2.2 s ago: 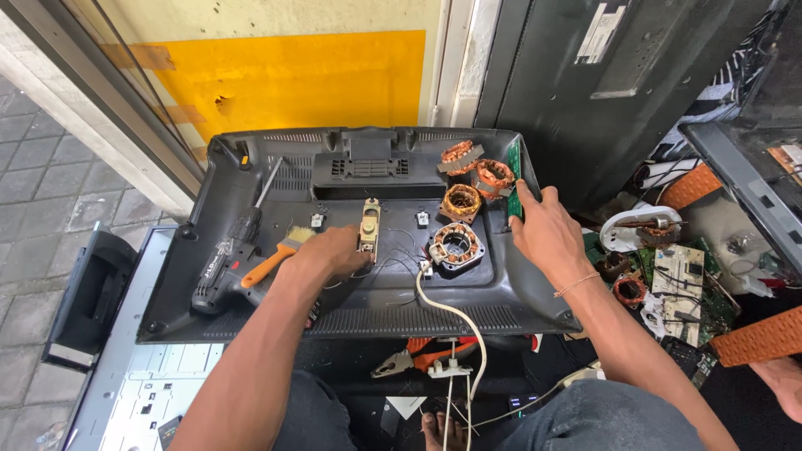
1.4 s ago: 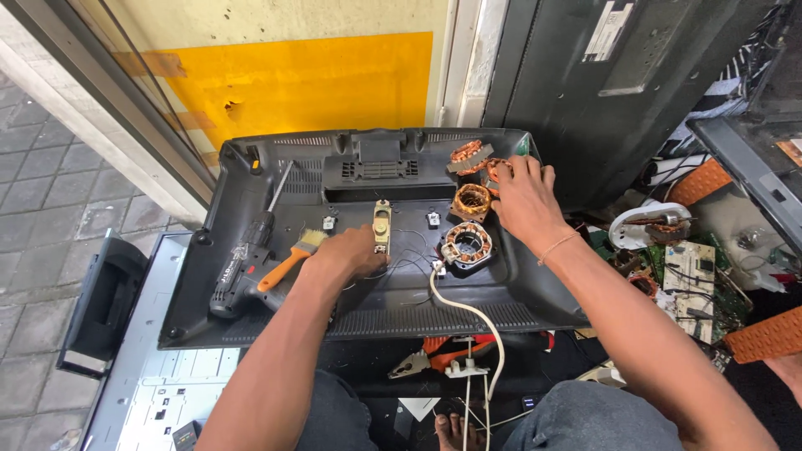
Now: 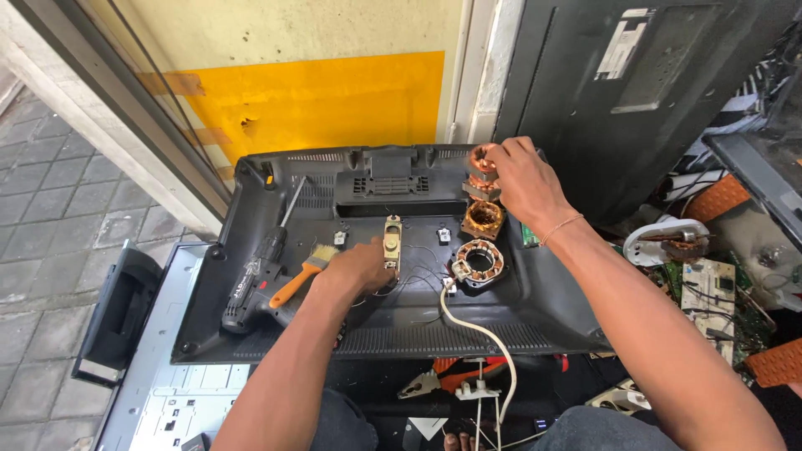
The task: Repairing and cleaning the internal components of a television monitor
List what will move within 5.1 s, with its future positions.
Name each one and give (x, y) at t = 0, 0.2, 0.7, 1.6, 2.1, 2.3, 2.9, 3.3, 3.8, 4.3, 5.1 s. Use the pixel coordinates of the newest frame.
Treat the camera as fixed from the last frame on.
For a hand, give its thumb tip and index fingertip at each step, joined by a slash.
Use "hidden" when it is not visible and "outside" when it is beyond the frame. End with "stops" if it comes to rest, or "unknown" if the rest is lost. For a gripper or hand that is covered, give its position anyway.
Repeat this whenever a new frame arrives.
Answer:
motor stator with white cable: (477, 264) (477, 264) (477, 264) (479, 262) (483, 269) (476, 271) (444, 230) (432, 224) (435, 234) (434, 233) (433, 244)
left hand: (396, 272)/(374, 255) (396, 272)/(375, 255) (395, 272)/(374, 256) (482, 299)/(471, 272) (473, 291)/(471, 275) (476, 289)/(468, 277) (441, 225)/(444, 232) (425, 217)/(430, 229) (439, 231)/(432, 240) (440, 234)/(434, 242) (441, 266)/(423, 250)
right hand: (495, 177)/(491, 158) (492, 178)/(479, 159) (479, 232)/(486, 229) stops

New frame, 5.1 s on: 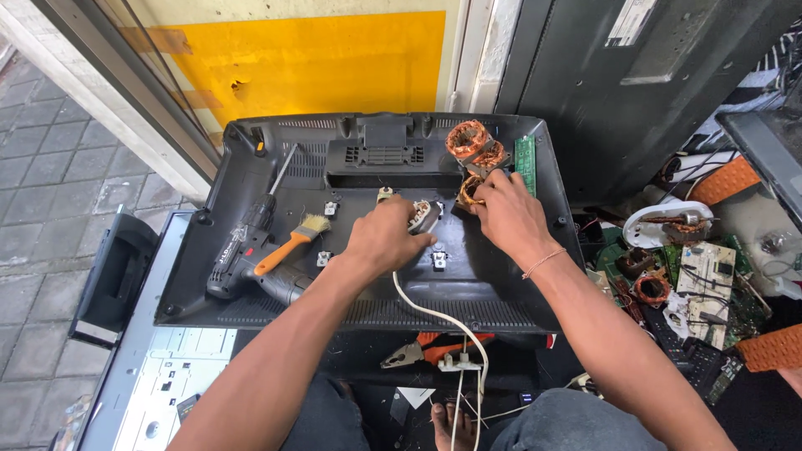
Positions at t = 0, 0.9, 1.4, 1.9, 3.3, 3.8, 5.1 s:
orange-handled paintbrush: (292, 243) (292, 243) (311, 229) (314, 202) (392, 187) (367, 146) (355, 149)
motor stator with white cable: (424, 217) (415, 240) stops
left hand: (431, 240)/(413, 223) (393, 230)/(394, 219) (314, 239)/(302, 228) (300, 222)/(300, 220) (399, 178)/(382, 178) (383, 152)/(367, 145) (373, 164)/(358, 158)

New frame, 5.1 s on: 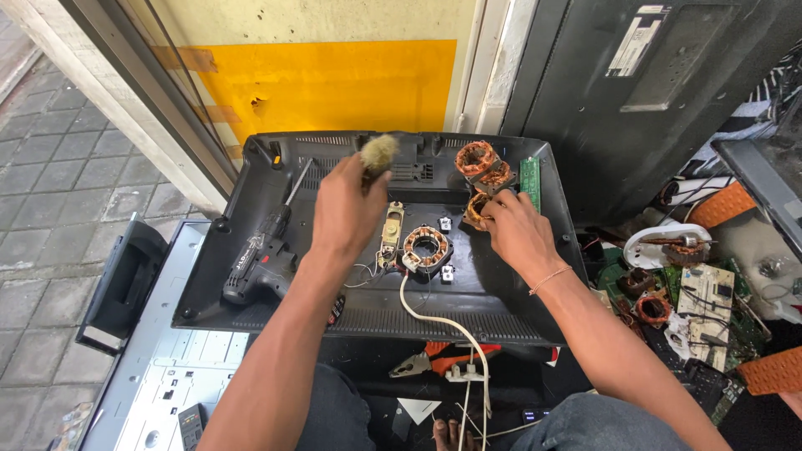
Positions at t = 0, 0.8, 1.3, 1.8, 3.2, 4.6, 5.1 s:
orange-handled paintbrush: (375, 163) (401, 170) (431, 184) (513, 218) (476, 235) (503, 273) (510, 260)
motor stator with white cable: (425, 251) (425, 251) (425, 251) (437, 244) (420, 230) (425, 244) (424, 244)
left hand: (390, 178)/(375, 172) (405, 173)/(398, 177) (440, 182)/(431, 187) (453, 256)/(430, 237) (422, 250)/(410, 239) (414, 250)/(412, 250) (421, 257)/(413, 252)
right hand: (474, 216)/(488, 216) (483, 218)/(484, 212) (433, 230)/(442, 195) (526, 229)/(529, 218) (468, 247)/(474, 242) (498, 280)/(491, 287) (508, 276)/(498, 274)

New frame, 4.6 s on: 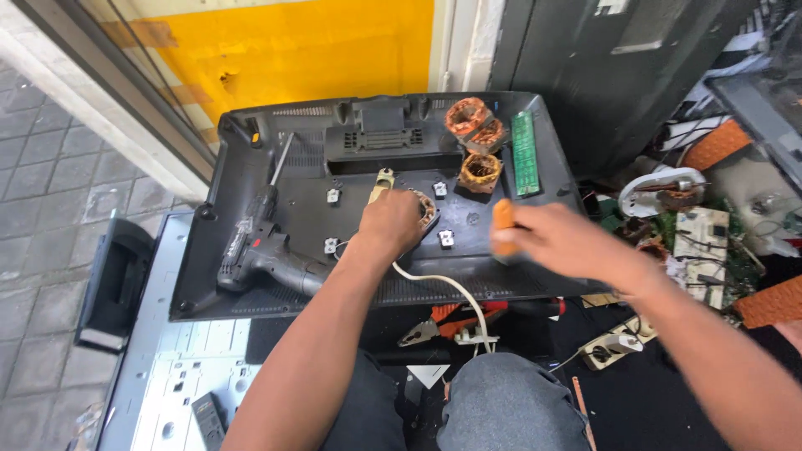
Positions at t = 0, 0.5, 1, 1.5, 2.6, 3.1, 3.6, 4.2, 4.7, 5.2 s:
orange-handled paintbrush: (505, 231) (511, 216) (543, 195) (574, 209) (496, 247) (488, 235) (493, 255) (483, 248) (470, 253) (468, 250)
left hand: (410, 218)/(408, 218) (418, 224)/(410, 220) (406, 220)/(406, 221) (406, 214)/(406, 220) (436, 230)/(436, 229) (383, 173)/(383, 175) (274, 188)/(281, 209) (293, 209)/(290, 210) (338, 189)/(343, 186) (449, 176)/(444, 176)
right hand: (500, 238)/(494, 246) (510, 233)/(499, 232) (541, 206)/(525, 198) (563, 198)/(551, 194) (466, 245)/(465, 252) (499, 225)/(479, 225) (500, 255)/(493, 243) (485, 251)/(484, 237) (472, 256)/(473, 240) (449, 250)/(442, 240)

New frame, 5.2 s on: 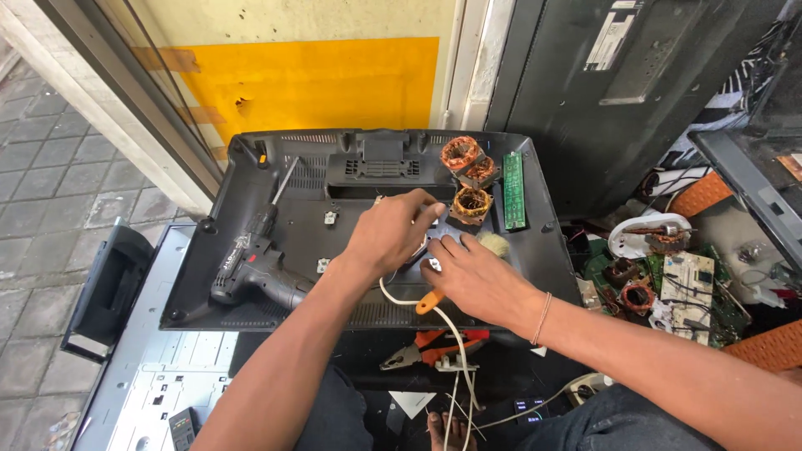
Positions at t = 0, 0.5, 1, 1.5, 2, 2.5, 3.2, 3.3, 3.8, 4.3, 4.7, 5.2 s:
orange-handled paintbrush: (454, 278) (468, 274) (508, 258) (473, 273) (470, 274) (457, 278) (457, 279) (455, 278) (463, 279) (463, 251) (454, 229) (371, 152)
left hand: (438, 207)/(434, 206) (465, 235)/(457, 230) (480, 251)/(467, 250) (449, 235)/(440, 234) (424, 252)/(423, 245) (364, 235)/(361, 233) (371, 245)/(359, 238) (386, 243)/(367, 227) (413, 269)/(402, 220) (433, 248)/(449, 221) (438, 229)/(435, 218) (387, 149)/(379, 156)
right hand: (435, 277)/(429, 267) (441, 273)/(440, 264) (440, 271)/(440, 265) (445, 273)/(437, 263) (441, 273)/(426, 255) (457, 283)/(453, 253) (458, 284)/(456, 258) (456, 283)/(455, 257) (464, 286)/(463, 262) (460, 261)/(476, 256) (463, 243)/(468, 238) (457, 278)/(457, 261)

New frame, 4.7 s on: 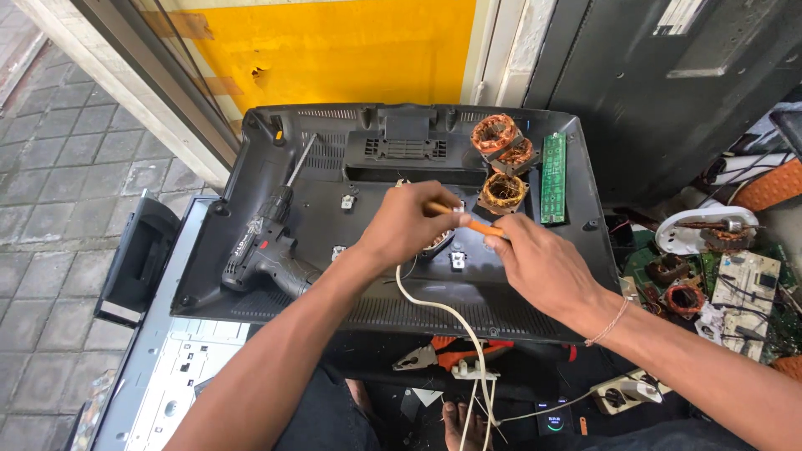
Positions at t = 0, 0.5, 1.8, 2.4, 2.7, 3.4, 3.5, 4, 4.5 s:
orange-handled paintbrush: (482, 227) (393, 135) (391, 113) (399, 98) (386, 107) (360, 110) (351, 115) (315, 126) (321, 109)
left hand: (464, 227)/(461, 213) (411, 132)/(403, 139) (382, 124)/(380, 127) (410, 93)/(384, 118) (388, 110)/(376, 115) (366, 102)/(360, 114) (352, 108)/(343, 130) (320, 114)/(310, 122) (324, 121)/(319, 128)
right hand: (492, 243)/(498, 236) (482, 279)/(483, 260) (482, 269)/(485, 259) stops

